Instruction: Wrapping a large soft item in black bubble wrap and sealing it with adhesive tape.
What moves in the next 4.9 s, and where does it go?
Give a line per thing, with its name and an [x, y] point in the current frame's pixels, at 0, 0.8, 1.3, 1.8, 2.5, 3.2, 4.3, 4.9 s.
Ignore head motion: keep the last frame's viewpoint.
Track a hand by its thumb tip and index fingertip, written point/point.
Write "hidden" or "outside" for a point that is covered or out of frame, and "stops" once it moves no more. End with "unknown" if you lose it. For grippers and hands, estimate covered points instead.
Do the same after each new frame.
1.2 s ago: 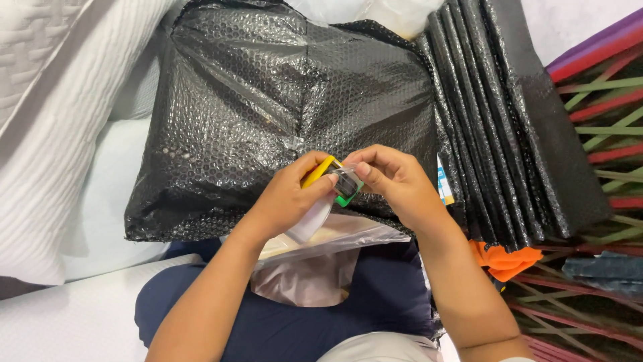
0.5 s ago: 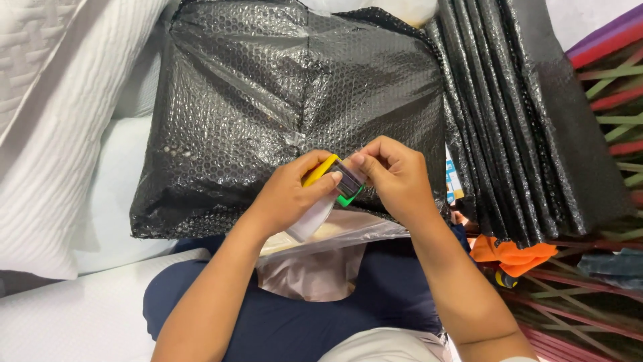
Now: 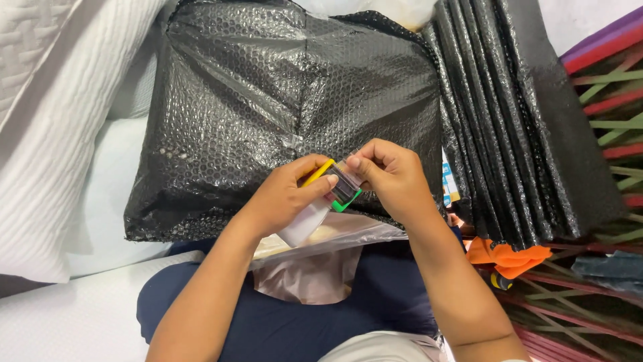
yellow, green and red tape dispenser: [321, 198] [310, 195] [291, 188] [301, 184] [275, 94] outside outside outside
strip of clear adhesive tape: hidden hidden hidden [333, 125] [306, 138] hidden [366, 192] [367, 257]
left hand: [334, 184]/[339, 175] [324, 184]/[330, 169] [300, 175]/[309, 158] [312, 167]/[324, 157] [236, 70]/[251, 61] outside [361, 181]/[362, 182] [378, 252]/[378, 207]
right hand: [351, 158]/[354, 170] [334, 158]/[334, 168] [320, 153]/[320, 157] [334, 115]/[332, 121] [302, 128]/[293, 119] outside [367, 185]/[371, 140] [390, 240]/[361, 247]

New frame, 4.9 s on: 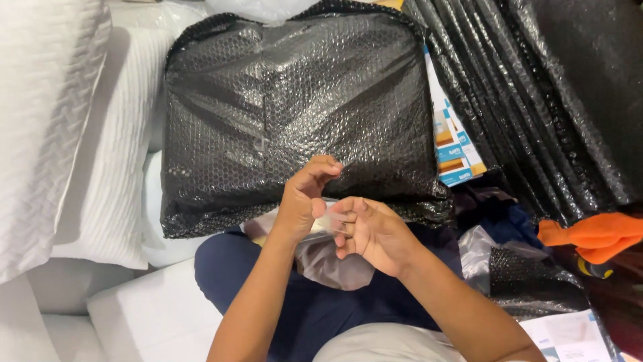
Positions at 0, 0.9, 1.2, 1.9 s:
strip of clear adhesive tape: [331, 219] [370, 216] [379, 214] [431, 203]
left hand: [322, 215]/[340, 170] [365, 217]/[366, 221] [380, 214]/[380, 210] [425, 207]/[417, 187]
right hand: [359, 200]/[335, 209] [362, 222]/[366, 200] [381, 217]/[379, 217] [428, 198]/[441, 204]

